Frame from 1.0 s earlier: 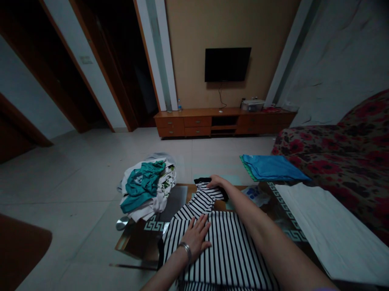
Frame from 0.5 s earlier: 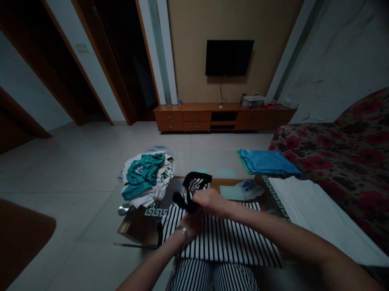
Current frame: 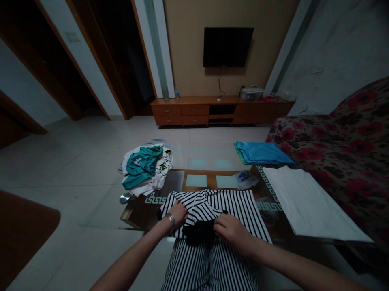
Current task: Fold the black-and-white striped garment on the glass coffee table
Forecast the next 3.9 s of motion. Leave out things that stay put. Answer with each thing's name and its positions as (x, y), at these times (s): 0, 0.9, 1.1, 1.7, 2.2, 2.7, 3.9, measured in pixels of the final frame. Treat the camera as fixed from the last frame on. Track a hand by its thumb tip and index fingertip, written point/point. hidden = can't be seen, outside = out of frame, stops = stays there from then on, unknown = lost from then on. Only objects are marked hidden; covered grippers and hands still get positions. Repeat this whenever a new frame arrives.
black-and-white striped garment: (213, 213) (213, 214) (211, 213) (208, 213) (211, 213) (208, 213) (203, 209)
right hand: (215, 234)/(214, 231) (220, 220)/(221, 212) (223, 215)/(223, 210) (231, 207)/(230, 197) (204, 234)/(198, 230) (208, 226)/(205, 219) (250, 210)/(258, 209)

